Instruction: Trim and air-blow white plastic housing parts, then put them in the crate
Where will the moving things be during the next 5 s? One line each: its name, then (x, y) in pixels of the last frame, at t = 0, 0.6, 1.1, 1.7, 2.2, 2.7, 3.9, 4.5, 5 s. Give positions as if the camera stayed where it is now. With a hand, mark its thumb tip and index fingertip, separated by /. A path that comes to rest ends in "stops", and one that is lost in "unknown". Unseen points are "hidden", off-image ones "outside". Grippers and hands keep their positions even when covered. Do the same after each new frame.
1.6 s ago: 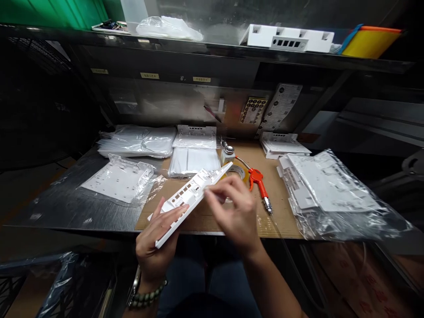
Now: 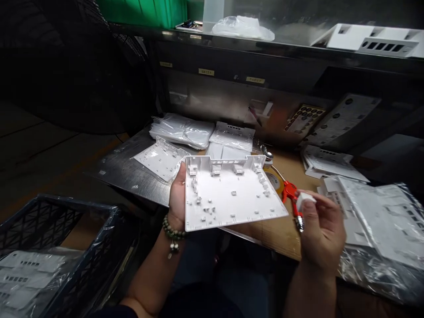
white plastic housing part: (229, 193) (226, 193) (224, 192) (203, 196) (232, 210) (234, 217) (218, 213) (198, 213) (166, 230)
orange air blow gun: (290, 193) (290, 193) (290, 193) (290, 193) (290, 193) (290, 193) hidden (290, 194) (309, 198)
small white wiping pad: (305, 202) (207, 233) (276, 210) (266, 218) (256, 185) (232, 182) (280, 180) (271, 182) (271, 182)
left hand: (186, 160)/(216, 161) (199, 158)/(222, 155) (186, 157)/(211, 155) (170, 164)/(185, 160) (223, 182)/(218, 170) (237, 187)/(231, 176) (193, 184)/(187, 166) (171, 191)/(183, 171) unknown
right hand: (301, 203)/(303, 197) (211, 234)/(204, 230) (274, 214)/(276, 210) (273, 220)/(271, 217) (266, 188)/(267, 182) (246, 182)/(242, 176) (293, 181)/(288, 179) (289, 184)/(285, 184) (304, 210)/(296, 203)

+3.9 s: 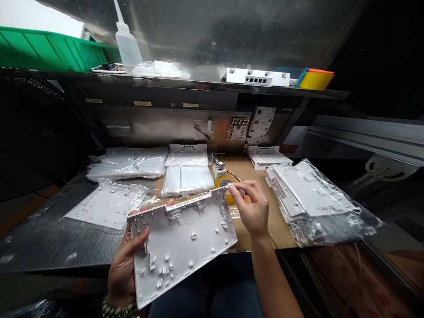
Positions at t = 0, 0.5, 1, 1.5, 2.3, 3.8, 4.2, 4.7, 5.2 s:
white plastic housing part: (184, 243) (159, 254) (130, 292) outside outside (231, 226) (261, 211) (241, 207) (217, 199)
orange air blow gun: hidden (246, 193) (259, 191) (185, 317) outside (259, 186) stops
left hand: (146, 224)/(138, 205) (118, 244)/(132, 213) unknown
right hand: (234, 186)/(232, 186) (242, 185)/(241, 185) (258, 203)/(253, 198) outside outside (266, 222)/(252, 223) (294, 222)/(281, 214) (267, 218)/(256, 214) (228, 211)/(221, 211)

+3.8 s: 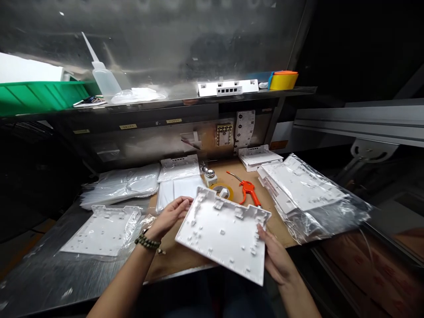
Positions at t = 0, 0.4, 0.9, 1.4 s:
white plastic housing part: (225, 234) (255, 214) (234, 213) (207, 209)
left hand: (190, 205)/(190, 205) (185, 198)/(182, 190) (182, 191)/(181, 190) (185, 192)/(182, 191)
right hand: (257, 224)/(246, 228) (285, 220)/(275, 214) (258, 221)/(250, 218) (217, 220)/(213, 220)

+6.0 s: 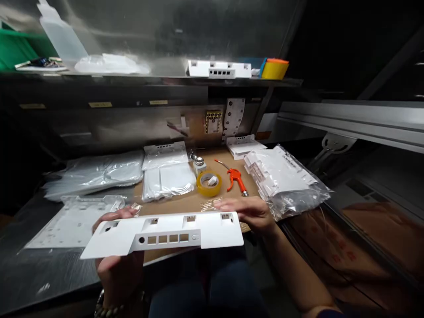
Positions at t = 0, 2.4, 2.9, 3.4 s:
white plastic housing part: (166, 234) (140, 245) (143, 245) (147, 245)
small white wiping pad: (212, 181) (200, 200) (189, 205) (184, 223)
left hand: (103, 245)/(120, 212) (78, 267)/(93, 245) unknown
right hand: (232, 219)/(223, 209) (201, 200)/(198, 194) (188, 212)/(185, 207) (182, 226)/(180, 223)

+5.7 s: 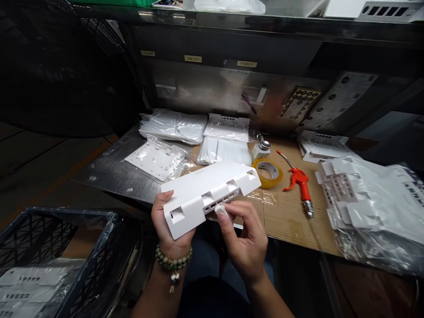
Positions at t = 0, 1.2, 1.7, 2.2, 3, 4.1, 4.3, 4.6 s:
white plastic housing part: (209, 194) (207, 189) (218, 202) (224, 200) (252, 197) (216, 179) (199, 180) (200, 183)
small white wiping pad: (221, 210) (297, 201) (282, 190) (327, 190) (326, 208) (211, 218) (279, 191) (271, 190)
left hand: (173, 190)/(176, 175) (129, 197)/(172, 179) unknown
right hand: (222, 217)/(222, 209) (306, 200)/(302, 197) (283, 189)/(270, 189) (329, 190)/(326, 187) (341, 203)/(319, 203) (219, 216)/(215, 212) (280, 193)/(277, 190) (275, 193)/(271, 190)

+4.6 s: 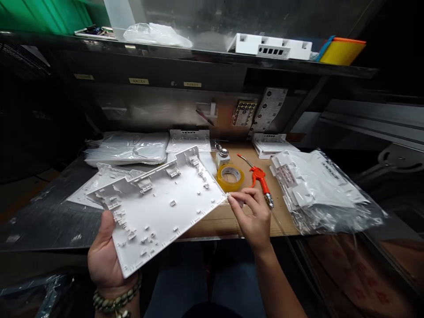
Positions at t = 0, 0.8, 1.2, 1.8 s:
white plastic housing part: (161, 208) (166, 225) (180, 233) (183, 209)
small white wiping pad: (229, 196) (232, 189) (230, 173) (198, 195)
left hand: (103, 211)/(129, 195) (106, 223)/(133, 212) (134, 231)/(135, 205) (178, 211)/(176, 189)
right hand: (232, 198)/(228, 196) (238, 188)/(234, 187) (233, 174)/(230, 172) (195, 203)/(189, 197)

